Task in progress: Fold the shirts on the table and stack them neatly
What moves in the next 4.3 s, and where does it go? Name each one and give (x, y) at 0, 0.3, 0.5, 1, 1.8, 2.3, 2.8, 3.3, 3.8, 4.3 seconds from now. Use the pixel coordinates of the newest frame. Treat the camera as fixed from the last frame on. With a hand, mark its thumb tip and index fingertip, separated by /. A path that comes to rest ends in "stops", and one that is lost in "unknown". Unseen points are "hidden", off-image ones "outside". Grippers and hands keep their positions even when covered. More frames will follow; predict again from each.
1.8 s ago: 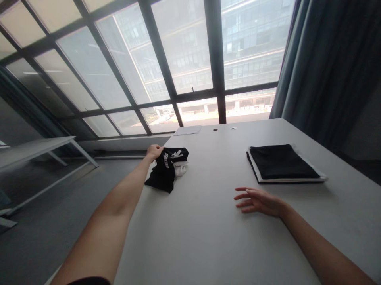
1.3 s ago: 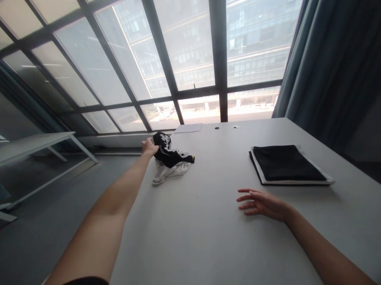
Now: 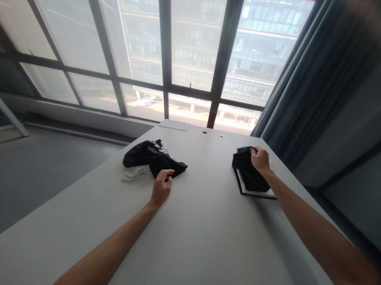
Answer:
plain black shirt: (250, 169) (202, 138) (156, 163) (155, 162) (157, 167) (156, 127) (155, 155) (163, 163) (163, 163) hidden
white shirt: (256, 192) (256, 192) (256, 192) (256, 192) (257, 178) (260, 158) (207, 115) (153, 150) (139, 151) (126, 151)
left hand: (170, 178)/(174, 173) (149, 173)/(146, 166) (141, 169)/(128, 160) (185, 181)/(185, 168) (161, 166)/(163, 166) (138, 90)/(138, 94) (144, 154)/(141, 154) (144, 160)/(143, 151) unknown
right hand: (250, 151)/(248, 152) (210, 137)/(207, 138) (190, 141)/(187, 140) (256, 178)/(258, 177) (264, 171)/(262, 173) (257, 123)/(257, 122) (227, 72)/(223, 70) (152, 128)/(152, 129) (174, 126)/(174, 128) (215, 154)/(213, 154)

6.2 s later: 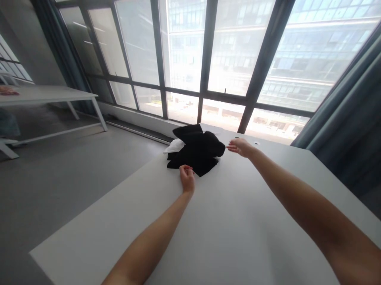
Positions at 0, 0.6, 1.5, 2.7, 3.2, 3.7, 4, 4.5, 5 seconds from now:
black shirt with pink lettering: (199, 146) (194, 149) (194, 149) (240, 179) (246, 181) (244, 179) (245, 179) (248, 178) (260, 184)
left hand: (190, 171)/(190, 168) (204, 172)/(204, 172) (216, 158)/(207, 141) (270, 207)/(276, 193) (253, 179)/(256, 171) (247, 180)/(241, 173) (246, 182)/(240, 176) (248, 182)/(243, 177) (256, 191)/(255, 185)
right hand: (226, 145)/(230, 147) (310, 207)/(301, 199) (302, 205)/(298, 199) (308, 208)/(303, 200) (307, 209)/(302, 200) (295, 204)/(295, 200) (269, 187)/(271, 180) (269, 166)/(269, 167) (317, 193)/(317, 189)

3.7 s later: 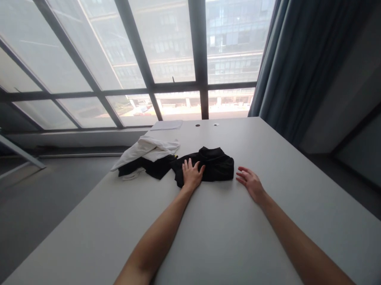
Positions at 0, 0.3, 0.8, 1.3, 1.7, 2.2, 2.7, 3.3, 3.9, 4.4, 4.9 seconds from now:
black shirt with pink lettering: (207, 165) (205, 166) (208, 163) (217, 165) (219, 164) (219, 164) (219, 164) (219, 163) (221, 166) (220, 168) (218, 166)
left hand: (204, 167)/(199, 162) (204, 168)/(199, 164) (205, 168)/(201, 165) (213, 174)/(212, 168) (216, 180)/(214, 169) (214, 174)/(214, 170) (214, 175)/(214, 169) (213, 177)/(214, 170) (210, 172)/(211, 169) (191, 183)/(185, 169) (185, 163)/(188, 159)
right hand: (241, 172)/(241, 169) (220, 166)/(222, 159) (220, 147)/(221, 147) (259, 155)/(260, 152) (243, 169)/(243, 163) (245, 167)/(243, 168) (244, 167)/(245, 161) (243, 169)/(242, 170) (240, 172)/(239, 170) (252, 165)/(253, 159) (246, 168)/(249, 168)

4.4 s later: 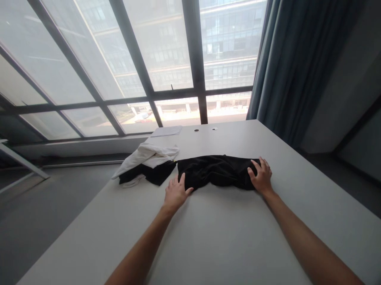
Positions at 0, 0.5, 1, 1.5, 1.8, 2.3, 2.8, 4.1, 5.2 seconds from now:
black shirt with pink lettering: (219, 171) (217, 170) (219, 177) (217, 178) (211, 177) (201, 214) (203, 206) (241, 174) (239, 175)
left hand: (191, 188)/(184, 174) (184, 168)/(187, 163) (194, 155)/(194, 146) (188, 179)/(189, 172) (171, 181)/(172, 175) (170, 188)/(168, 178) (195, 186)/(190, 174) (233, 158)/(229, 152) (219, 154)/(220, 150)
right hand: (250, 168)/(252, 161) (245, 171)/(248, 171) (242, 170)/(242, 173) (240, 177)/(235, 171) (213, 176)/(207, 169) (195, 200)/(193, 199) (203, 194)/(210, 178) (243, 163)/(243, 156) (243, 168)/(242, 165)

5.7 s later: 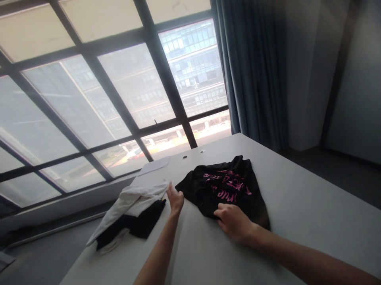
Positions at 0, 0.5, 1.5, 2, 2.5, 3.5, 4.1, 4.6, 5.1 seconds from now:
black shirt with pink lettering: (225, 192) (224, 194) (214, 224) (216, 216) (218, 219) (224, 221) (220, 220) (219, 219) (217, 217)
left hand: (180, 191)/(172, 180) (181, 202)/(190, 197) (182, 216)/(186, 204) (188, 217)/(188, 204) (197, 243)/(188, 226) (194, 238)/(189, 222) (152, 250)/(148, 237) (160, 281)/(169, 256) (124, 259)/(120, 252)
right hand: (220, 220)/(217, 221) (236, 225)/(232, 226) (229, 233)/(231, 211) (235, 228)/(232, 208) (249, 217)/(237, 202) (320, 213)/(321, 193) (280, 257)/(262, 231) (273, 284)/(255, 264) outside/(252, 271)

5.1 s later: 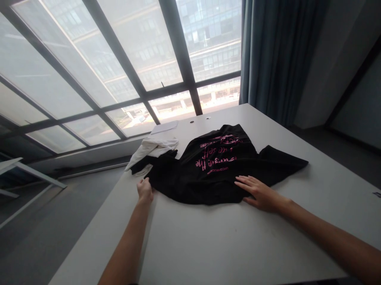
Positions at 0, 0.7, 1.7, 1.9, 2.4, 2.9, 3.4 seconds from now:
black shirt with pink lettering: (214, 165) (217, 164) (221, 176) stops
left hand: (151, 176)/(147, 173) (203, 207)/(204, 201) (208, 229)/(211, 224) (201, 184)/(203, 183) (190, 141)/(190, 141) (203, 138)/(202, 138) (201, 136)/(203, 134)
right hand: (245, 198)/(234, 184) (241, 193)/(242, 195) unknown

